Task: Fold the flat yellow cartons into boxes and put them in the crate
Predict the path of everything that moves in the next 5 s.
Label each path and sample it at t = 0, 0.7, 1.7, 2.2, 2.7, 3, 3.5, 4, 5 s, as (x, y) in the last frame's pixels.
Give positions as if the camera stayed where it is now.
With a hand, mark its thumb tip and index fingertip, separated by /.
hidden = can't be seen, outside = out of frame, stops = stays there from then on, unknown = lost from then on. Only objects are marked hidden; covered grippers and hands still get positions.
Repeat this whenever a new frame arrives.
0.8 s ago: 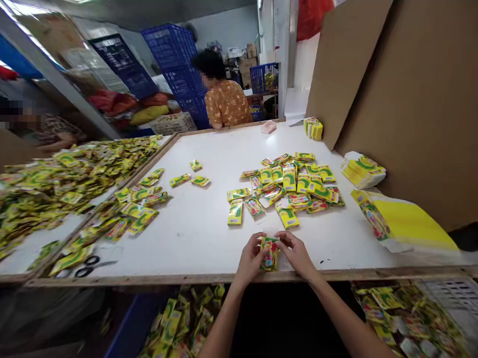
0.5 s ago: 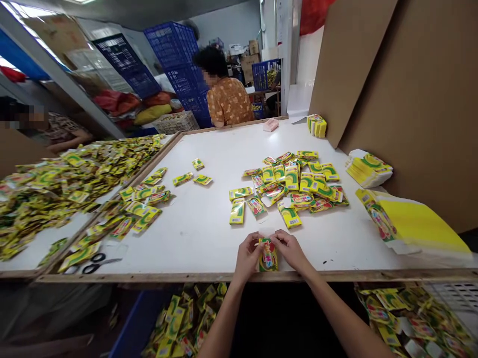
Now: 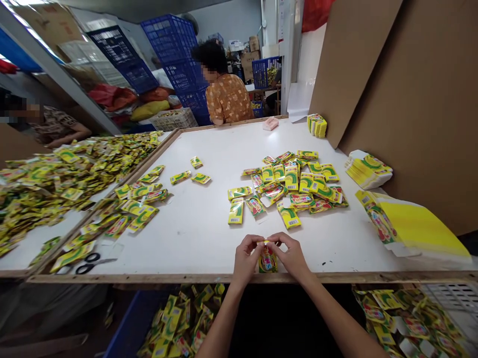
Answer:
yellow-green carton: (289, 216) (289, 216) (274, 250) (279, 254) (280, 256) (283, 260) (281, 260) (228, 268) hidden
yellow-green carton: (236, 212) (236, 212) (236, 212) (236, 212) (236, 212) (236, 212) (236, 212) (236, 212) (276, 248)
left hand: (264, 244)/(264, 241) (259, 246)/(258, 240) (272, 248)/(266, 234) (277, 244)/(275, 231) (277, 245)/(276, 238) (277, 256)/(280, 252) (276, 251)/(279, 248) (227, 253)/(230, 250) (278, 248)/(270, 238)
right hand: (269, 244)/(267, 243) (275, 240)/(273, 235) (281, 243)/(280, 233) (282, 238)/(279, 233) (283, 242)/(281, 240) (287, 253)/(284, 252) (287, 251)/(283, 251) (292, 245)/(288, 240) (282, 241)/(285, 230)

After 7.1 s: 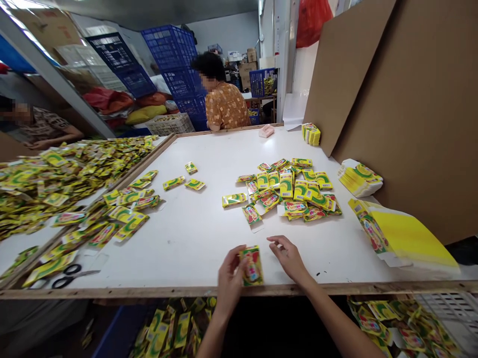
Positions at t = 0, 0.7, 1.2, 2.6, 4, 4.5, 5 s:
yellow-green carton: (252, 215) (257, 244) (267, 265) (269, 268) hidden hidden hidden
yellow-green carton: (149, 202) (149, 202) (149, 202) (149, 202) (149, 202) (149, 202) (184, 195)
yellow-green carton: (174, 183) (174, 183) (174, 183) (174, 183) (174, 183) (174, 183) (188, 174)
bunch of yellow-green cartons: (124, 215) (124, 215) (124, 215) (124, 215) (124, 215) (148, 204) (167, 196)
left hand: (247, 260)/(245, 250) (258, 250)/(254, 232) (269, 256)/(266, 252) (269, 256)/(269, 251) (128, 211)/(120, 209) unknown
right hand: (271, 245)/(267, 241) (269, 233)/(263, 235) (274, 253)/(274, 246) (271, 252)/(268, 252) (250, 249)/(250, 233) (245, 243)/(243, 228) (236, 242)/(235, 227)

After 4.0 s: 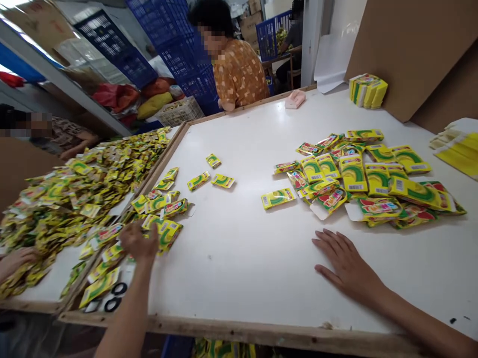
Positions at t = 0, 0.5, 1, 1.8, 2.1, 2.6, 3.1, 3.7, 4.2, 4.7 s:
yellow-green carton: hidden hidden (180, 251) (233, 260) (233, 260) (233, 260) (233, 260) (230, 262) (345, 277) (351, 281)
yellow-green carton: (175, 209) (175, 209) (211, 194) (312, 228) stops
yellow-green carton: hidden hidden (173, 236) (238, 234) stops
yellow-green carton: (199, 181) (199, 181) (211, 168) hidden hidden hidden hidden hidden hidden hidden
bunch of yellow-green cartons: (153, 223) (175, 207) (191, 196) (219, 163) (231, 166) (265, 188) (272, 216) stops
right hand: (317, 266)/(312, 243) (306, 257)/(299, 236) (293, 255)/(287, 234) (300, 240)/(301, 217) (298, 240)/(299, 216) (299, 253)/(305, 225) (362, 281)/(362, 254) (389, 283)/(381, 260) (407, 301)/(397, 276) (408, 292)/(395, 295)

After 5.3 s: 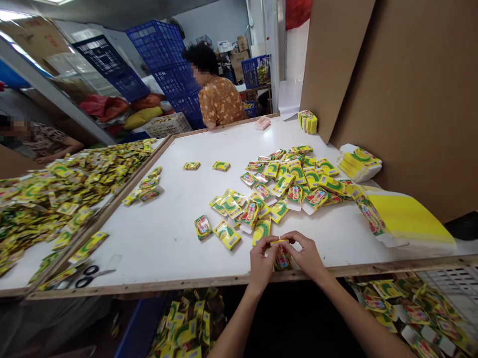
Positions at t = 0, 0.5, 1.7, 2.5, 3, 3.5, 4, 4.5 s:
yellow-green carton: (251, 213) (251, 213) (271, 235) (284, 253) (285, 253) (248, 272) hidden hidden
yellow-green carton: (227, 235) (227, 235) (227, 235) (227, 235) (227, 235) (227, 235) (228, 234) (269, 247)
left hand: (279, 244)/(279, 239) (279, 244)/(280, 240) (265, 239)/(258, 236) (283, 244)/(279, 233) (281, 239)/(280, 237) (242, 254)/(246, 252) (239, 236)/(222, 230) (262, 251)/(260, 246)
right hand: (283, 241)/(280, 240) (284, 242)/(281, 244) (273, 244)/(272, 240) (286, 237)/(282, 234) (285, 235)/(283, 238) (293, 240)/(289, 234) (281, 245)/(278, 246) (275, 247)/(275, 235)

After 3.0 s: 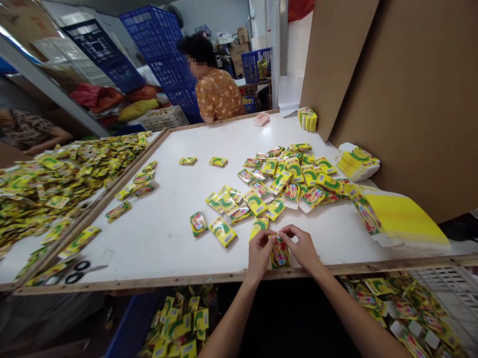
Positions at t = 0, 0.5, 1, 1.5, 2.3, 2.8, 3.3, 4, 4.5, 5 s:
yellow-green carton: (280, 252) (242, 270) hidden hidden hidden hidden hidden hidden hidden hidden
yellow-green carton: (223, 232) (223, 232) (222, 232) (264, 246) (275, 251) (273, 255) (274, 255) hidden hidden hidden
yellow-green carton: (198, 223) (198, 223) (198, 223) (198, 223) (198, 223) (198, 223) (198, 223) (198, 223) (228, 232) (278, 251)
left hand: (277, 238)/(276, 236) (237, 253)/(241, 250) (234, 234)/(218, 228) (258, 250)/(256, 244) (274, 242)/(270, 229) (272, 243)/(271, 238) (273, 245)/(275, 240) (198, 250)/(185, 243) (234, 239)/(216, 230) (274, 249)/(271, 232)
right hand: (281, 234)/(279, 237) (289, 239)/(285, 233) (277, 244)/(274, 244) (271, 245)/(271, 234) (283, 237)/(280, 230) (276, 241)/(274, 238) (279, 243)/(275, 242) (277, 244)/(274, 245) (273, 244)/(273, 234) (283, 246)/(280, 235)

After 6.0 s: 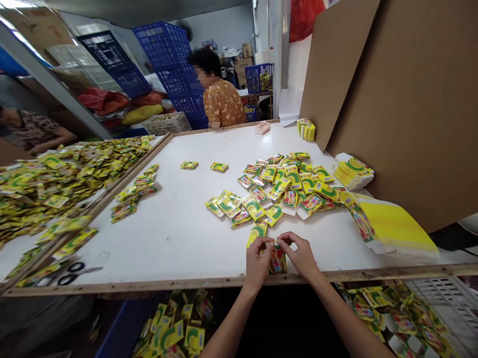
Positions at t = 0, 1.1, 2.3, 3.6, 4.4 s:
yellow-green carton: (257, 234) (249, 235) (267, 258) (190, 300) hidden
left hand: (273, 243)/(274, 242) (210, 268)/(208, 260) (265, 247)/(264, 238) (195, 279)/(196, 281) (228, 210)/(222, 200)
right hand: (279, 241)/(277, 242) (259, 245)/(257, 237) (273, 242)/(270, 237) (278, 244)/(274, 243) (277, 243)/(274, 239)

